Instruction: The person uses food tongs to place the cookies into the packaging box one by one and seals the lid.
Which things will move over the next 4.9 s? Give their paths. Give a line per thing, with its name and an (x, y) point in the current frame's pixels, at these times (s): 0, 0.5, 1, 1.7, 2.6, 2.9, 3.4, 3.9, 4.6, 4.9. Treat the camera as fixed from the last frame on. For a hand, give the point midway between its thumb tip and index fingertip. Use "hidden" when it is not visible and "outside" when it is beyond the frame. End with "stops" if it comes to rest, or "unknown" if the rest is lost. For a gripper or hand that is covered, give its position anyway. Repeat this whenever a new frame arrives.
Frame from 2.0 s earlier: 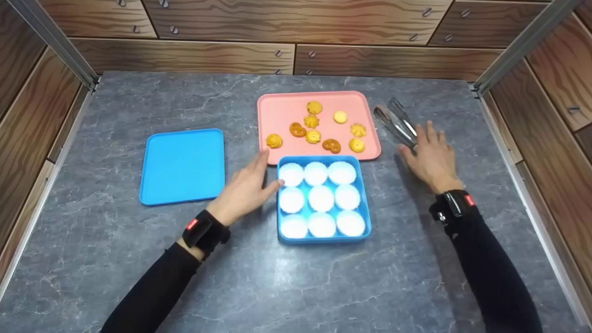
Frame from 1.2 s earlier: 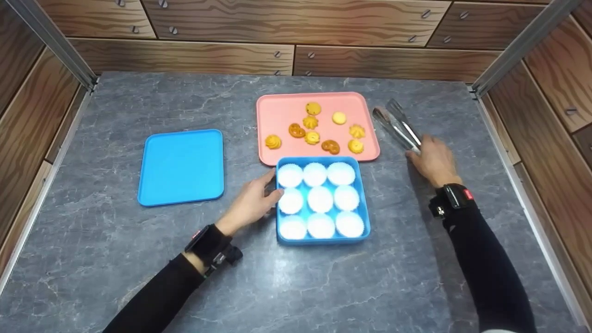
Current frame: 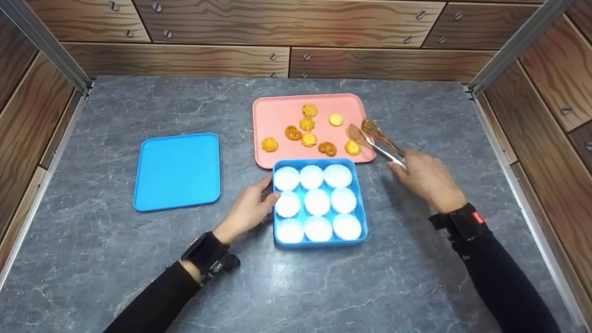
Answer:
metal food tongs: (387, 150) (383, 149) (385, 146) (391, 145) (385, 152) (386, 151) (385, 154) (385, 150) (347, 174) (330, 180)
star-shaped golden cookie: (354, 133) (354, 133) (354, 133) (354, 133) (354, 133) (354, 133) (354, 133) (353, 131) (304, 161) (289, 173)
right hand: (401, 170) (397, 164) (396, 158) (402, 158) (397, 166) (400, 165) (396, 171) (395, 165) (365, 183) (349, 190)

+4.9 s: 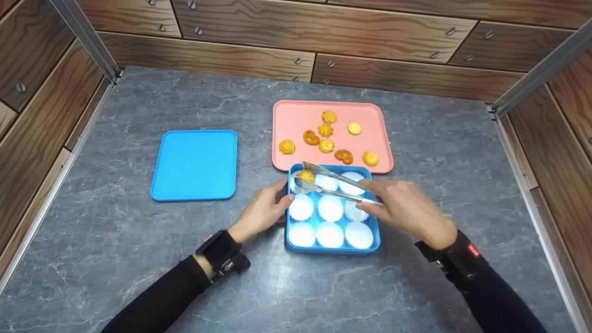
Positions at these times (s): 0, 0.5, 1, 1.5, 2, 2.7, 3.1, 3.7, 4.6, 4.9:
metal food tongs: (345, 188) (342, 188) (342, 189) (370, 164) (365, 154) (364, 152) (364, 151) (364, 154) (373, 175) (371, 186)
yellow swirl cookie: (327, 146) (327, 146) (327, 146) (327, 146) (327, 146) (327, 146) (327, 146) (327, 143) (329, 162) (326, 173)
right hand: (364, 200) (359, 200) (359, 199) (385, 175) (380, 165) (377, 165) (377, 162) (376, 166) (392, 185) (388, 195)

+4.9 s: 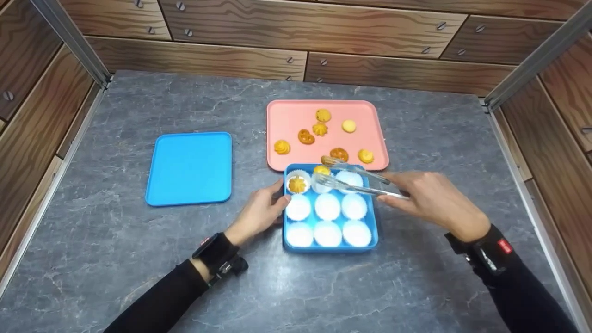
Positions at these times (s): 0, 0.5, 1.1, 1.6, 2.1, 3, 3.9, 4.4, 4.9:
metal food tongs: (367, 183) (365, 185) (364, 187) (366, 188) (384, 162) (378, 154) stops
yellow swirl cookie: (322, 172) (322, 176) (322, 179) (322, 183) stops
brown pretzel-shaped cookie: (339, 154) (339, 154) (339, 154) (339, 154) (339, 154) (339, 154) (341, 143) stops
right hand: (384, 192) (382, 195) (382, 197) (383, 198) (402, 178) (392, 169) (387, 169) (386, 169) (391, 169)

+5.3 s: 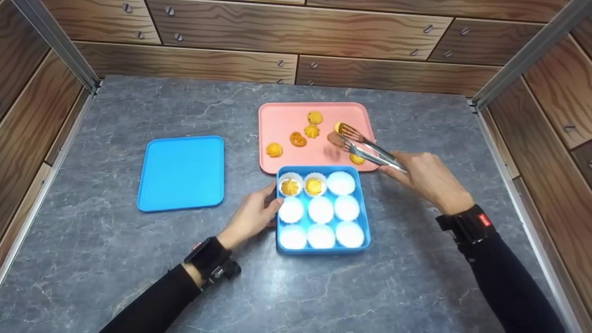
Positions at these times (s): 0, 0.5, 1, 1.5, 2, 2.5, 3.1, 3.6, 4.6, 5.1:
metal food tongs: (376, 154) (381, 164) (384, 185) (382, 191) (379, 190) (377, 190) (400, 163) (398, 170) (396, 167) (395, 166)
brown pretzel-shaped cookie: (339, 137) (341, 148) (341, 171) (340, 181) stops
right hand: (391, 172) (398, 180) (404, 199) (403, 202) (400, 203) (393, 199) (414, 177) (414, 185) (410, 183) (408, 182)

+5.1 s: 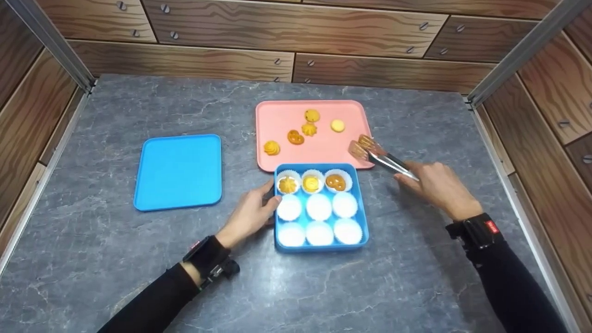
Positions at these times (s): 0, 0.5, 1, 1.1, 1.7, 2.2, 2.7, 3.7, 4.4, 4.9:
metal food tongs: (392, 163) (393, 162) (392, 161) (391, 160) (381, 171) (362, 185) (349, 196) (333, 206) (332, 206) (338, 179)
yellow swirl cookie: (362, 148) (361, 146) (359, 144) (358, 143) (344, 151) (317, 170) (303, 183) (289, 205) (289, 208) (289, 210)
right hand: (405, 179) (407, 179) (410, 182) (409, 181) (399, 187) (383, 199) (370, 208) (352, 216) (349, 212) (357, 190)

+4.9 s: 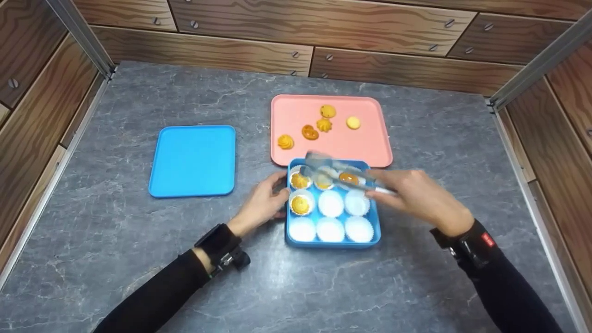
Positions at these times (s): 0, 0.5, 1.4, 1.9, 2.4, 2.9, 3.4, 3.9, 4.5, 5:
metal food tongs: (352, 177) (341, 141) (322, 143) (320, 145) (327, 141) (342, 143) (359, 153) (364, 169) (377, 200) (375, 204)
orange swirl cookie: (286, 142) (286, 142) (286, 142) (286, 140) (291, 136) (303, 134) (314, 144) (319, 160) (332, 194) (331, 202)
right hand: (371, 189) (359, 157) (339, 157) (337, 157) (344, 155) (362, 159) (378, 169) (387, 183) (401, 211) (397, 214)

